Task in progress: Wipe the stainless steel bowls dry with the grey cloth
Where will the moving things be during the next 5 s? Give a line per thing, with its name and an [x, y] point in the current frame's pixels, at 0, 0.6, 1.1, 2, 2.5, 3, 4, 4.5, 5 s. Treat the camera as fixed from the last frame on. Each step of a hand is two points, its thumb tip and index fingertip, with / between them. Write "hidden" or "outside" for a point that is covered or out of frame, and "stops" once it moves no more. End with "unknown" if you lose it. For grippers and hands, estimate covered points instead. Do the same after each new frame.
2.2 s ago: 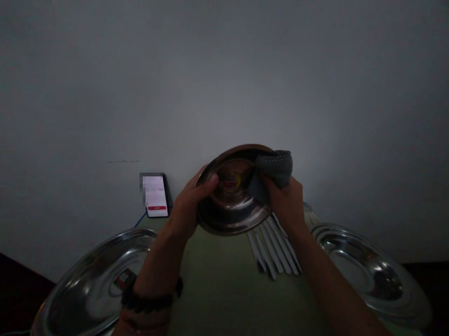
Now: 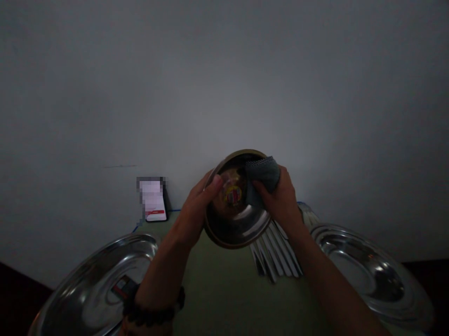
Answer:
small round stainless steel bowl: [240, 198] [229, 177] [229, 179] [251, 195] [221, 184] [255, 198] [223, 184] [243, 208] [247, 202]
grey cloth: [262, 178] [252, 182] [248, 171] [249, 183] [229, 207] [255, 191] [248, 181] [262, 187] [265, 183]
left hand: [222, 173]/[233, 165] [204, 177]/[201, 158] [209, 172]/[210, 160] [223, 178]/[236, 173] [203, 169]/[209, 164] [227, 177]/[238, 170] [199, 168]/[209, 164] [221, 183]/[233, 173] [223, 185]/[223, 165]
right hand: [256, 181]/[268, 165] [244, 186]/[266, 168] [239, 194]/[233, 173] [226, 199]/[226, 173] [222, 218]/[213, 205] [230, 200]/[233, 173] [242, 190]/[256, 162] [260, 184]/[269, 182] [266, 181]/[271, 174]

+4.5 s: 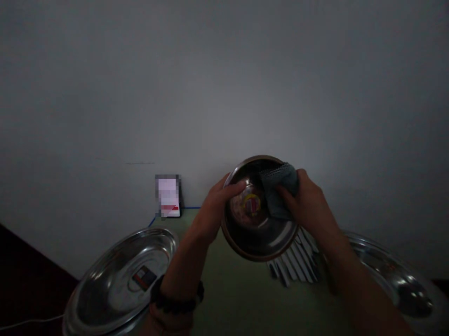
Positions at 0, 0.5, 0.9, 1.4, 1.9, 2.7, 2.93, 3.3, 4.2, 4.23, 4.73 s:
small round stainless steel bowl: [261, 207] [262, 203] [254, 187] [252, 220] [249, 199] [246, 182] [250, 215] [250, 196] [249, 181] [247, 181] [248, 225]
grey cloth: [279, 188] [281, 184] [284, 180] [268, 191] [279, 186] [279, 188] [276, 196] [281, 193] [281, 192] [279, 194] [271, 205]
left hand: [244, 182]/[253, 173] [246, 184]/[243, 165] [233, 179]/[229, 159] [245, 192]/[245, 174] [228, 196]/[235, 167] [226, 188]/[220, 154] [231, 202]/[245, 174] [236, 193]/[230, 153] [233, 186]/[212, 144] [233, 185]/[209, 142] [244, 204]/[256, 181]
right hand: [278, 185]/[286, 184] [283, 183]/[288, 176] [288, 177]/[294, 176] [272, 187]/[277, 182] [279, 180]/[289, 180] [277, 178]/[289, 178] [272, 186]/[285, 183] [275, 179]/[280, 178] [278, 177]/[276, 173] [278, 177]/[275, 172] [266, 196]/[274, 193]

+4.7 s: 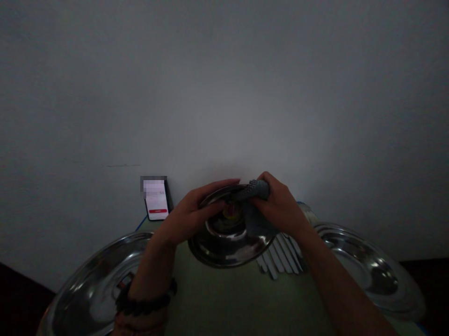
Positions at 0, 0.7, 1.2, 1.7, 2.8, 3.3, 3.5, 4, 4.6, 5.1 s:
small round stainless steel bowl: [232, 225] [234, 222] [228, 189] [232, 220] [232, 219] [236, 209] [236, 235] [237, 188] [236, 215] [232, 244]
grey cloth: [255, 204] [262, 203] [260, 195] [258, 204] [258, 206] [267, 203] [257, 219] [263, 197] [266, 206] [260, 225]
left hand: [228, 205]/[239, 182] [221, 212]/[228, 180] [214, 191]/[198, 149] [229, 204]/[235, 174] [236, 210]/[246, 183] [228, 202]/[229, 166] [242, 222]/[256, 198] [224, 191]/[202, 143] [233, 209]/[230, 162] [235, 225]/[250, 197]
right hand: [251, 196]/[258, 192] [254, 192]/[264, 188] [257, 180]/[259, 176] [251, 192]/[261, 190] [252, 194]/[261, 193] [257, 189]/[269, 188] [252, 204]/[253, 202] [260, 178]/[262, 176] [254, 192]/[264, 189] [248, 208]/[254, 205]

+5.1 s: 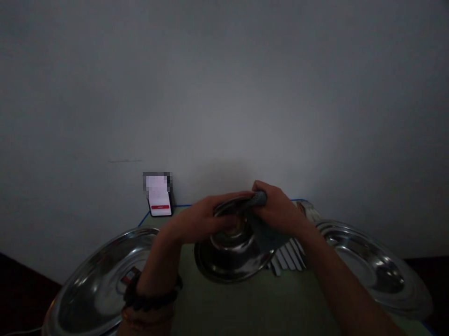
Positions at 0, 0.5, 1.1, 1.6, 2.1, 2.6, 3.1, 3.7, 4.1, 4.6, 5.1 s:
small round stainless steel bowl: [235, 239] [238, 181] [240, 236] [237, 187] [232, 180] [244, 193] [237, 213] [220, 245] [223, 245] stops
grey cloth: [264, 221] [264, 196] [259, 212] [247, 183] [252, 192] [249, 194] [249, 216] [251, 218] [248, 196] stops
left hand: [239, 221]/[253, 192] [231, 192]/[207, 138] [244, 220]/[256, 192] [224, 168]/[210, 159] [213, 165]/[205, 158] [229, 171]/[230, 166] [221, 195]/[226, 195] [206, 218]/[209, 215] [234, 224]/[236, 186] [254, 204]/[238, 178] [225, 186]/[226, 184]
right hand: [251, 204]/[257, 201] [257, 178]/[258, 176] [250, 198]/[256, 190] [240, 195]/[251, 173] [245, 198]/[236, 191] [247, 195]/[242, 182] [260, 205]/[263, 202] [254, 200]/[257, 207] [260, 181]/[255, 186] [249, 186]/[242, 192] [265, 179]/[267, 182]

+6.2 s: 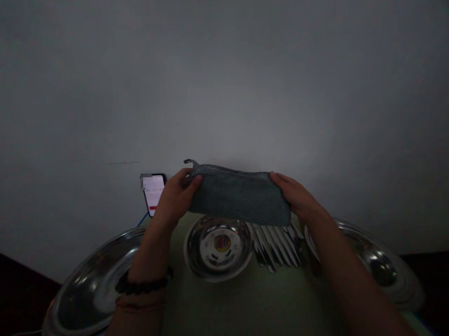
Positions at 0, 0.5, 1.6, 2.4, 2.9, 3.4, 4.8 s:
grey cloth: [239, 195] [222, 192] [198, 211] [237, 198] [280, 191] [247, 191] [235, 201]
left hand: [205, 177]/[203, 175] [185, 165]/[187, 166] [182, 169]/[164, 156] [198, 182]/[195, 184] [228, 206]/[225, 213] [214, 174]/[220, 173] [226, 207]/[225, 179]
right hand: [269, 171]/[261, 181] [263, 191]/[264, 183] [224, 234]/[224, 218] [264, 183]/[262, 182] [280, 168]/[278, 168] [264, 178]/[259, 177] [246, 185]/[246, 170]

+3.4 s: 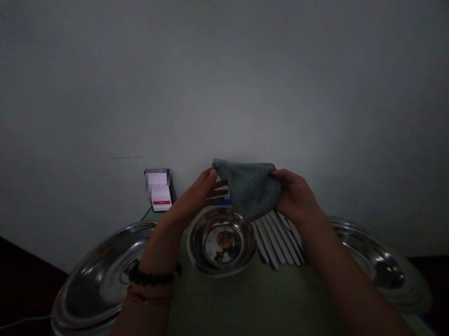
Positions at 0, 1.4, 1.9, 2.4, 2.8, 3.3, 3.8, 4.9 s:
small round stainless steel bowl: [222, 241] [222, 241] [222, 241] [222, 241] [222, 241] [222, 241] [222, 241] [224, 214]
grey cloth: [250, 188] [238, 197] [236, 204] [241, 193] [237, 204] [243, 200] [240, 188] [246, 190]
left hand: [218, 169]/[224, 169] [229, 203]/[229, 175] [222, 195]/[223, 184] [222, 186]/[224, 181] [217, 202]/[227, 199] [220, 183]/[222, 177] [217, 187]/[224, 185] [232, 185]/[235, 181]
right hand: [268, 175]/[264, 174] [251, 181]/[250, 167] [250, 192]/[245, 174] [254, 179]/[254, 175] [253, 207]/[250, 204] [251, 185]/[252, 192] [254, 194]/[246, 190] [245, 190]/[242, 185]

